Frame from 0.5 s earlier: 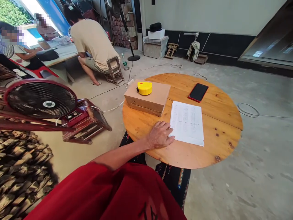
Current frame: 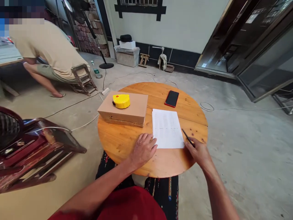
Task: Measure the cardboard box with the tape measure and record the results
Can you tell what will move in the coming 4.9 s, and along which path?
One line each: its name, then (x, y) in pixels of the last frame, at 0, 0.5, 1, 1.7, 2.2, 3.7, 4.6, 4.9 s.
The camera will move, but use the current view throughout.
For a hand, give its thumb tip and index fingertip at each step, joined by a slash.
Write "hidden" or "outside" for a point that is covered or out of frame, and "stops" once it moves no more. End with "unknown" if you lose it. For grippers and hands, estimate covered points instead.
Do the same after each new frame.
black pen: (188, 138) (196, 145) (210, 159) (174, 147) (170, 147) (170, 146) (167, 150) (167, 150)
left hand: (156, 145)/(157, 142) (148, 152)/(153, 147) (148, 151)/(152, 147) (148, 151)/(152, 148) (145, 151)/(147, 153) (148, 154)/(154, 151) stops

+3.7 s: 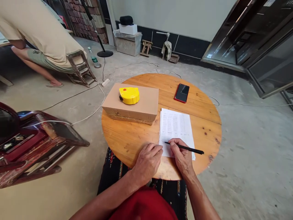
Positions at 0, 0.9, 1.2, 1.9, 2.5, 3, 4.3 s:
black pen: (185, 148) (180, 151) (180, 151) (182, 152) stops
right hand: (171, 142)/(169, 144) (167, 145)/(164, 147) (167, 145)/(164, 148) (169, 145)/(167, 147) stops

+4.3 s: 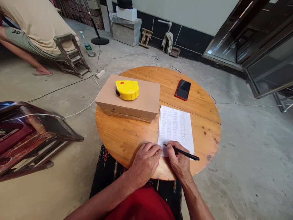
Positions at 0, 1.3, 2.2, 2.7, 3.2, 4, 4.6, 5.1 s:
black pen: (182, 152) (184, 153) (187, 153) (183, 153) (183, 152) (186, 149) (171, 134) (171, 134)
right hand: (169, 145)/(166, 146) (171, 145)/(167, 147) (173, 145)/(170, 148) (171, 145)/(167, 147) (171, 145)/(168, 147) (183, 141)/(180, 132) (181, 145)/(173, 135) (172, 141)/(170, 133)

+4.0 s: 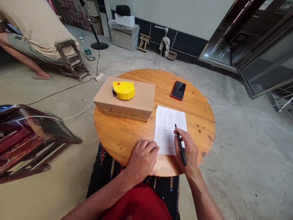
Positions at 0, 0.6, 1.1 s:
black pen: (180, 145) (167, 132) (167, 132)
right hand: (177, 137)/(175, 129) (176, 142)/(169, 133) (168, 138)/(166, 131)

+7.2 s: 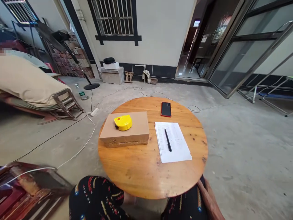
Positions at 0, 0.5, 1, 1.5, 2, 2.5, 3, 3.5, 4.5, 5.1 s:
brown cardboard box: (125, 130) (125, 130) (125, 130) (125, 130) (125, 130) (125, 130) (125, 130) (125, 130) (127, 129) (133, 137)
yellow tape measure: (123, 123) (123, 123) (123, 123) (123, 123) (123, 123) (123, 123) (123, 123) (123, 123) (157, 112) (166, 139)
right hand: (199, 177)/(201, 176) (201, 155)/(198, 148) (193, 152)/(187, 147) (191, 154)/(186, 150) (192, 157)/(187, 154) (197, 159)/(190, 154) (198, 161)/(191, 160) (198, 153)/(194, 154) (157, 108)/(156, 108) (172, 137)/(165, 132)

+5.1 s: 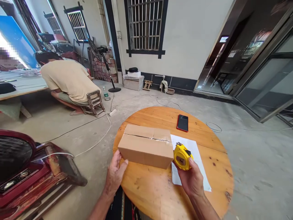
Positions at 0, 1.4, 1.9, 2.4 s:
yellow tape measure: (182, 157) outside (216, 157) (202, 140)
left hand: (127, 158)/(123, 147) (119, 180)/(120, 190) (126, 140)/(121, 132) (126, 140)/(125, 133)

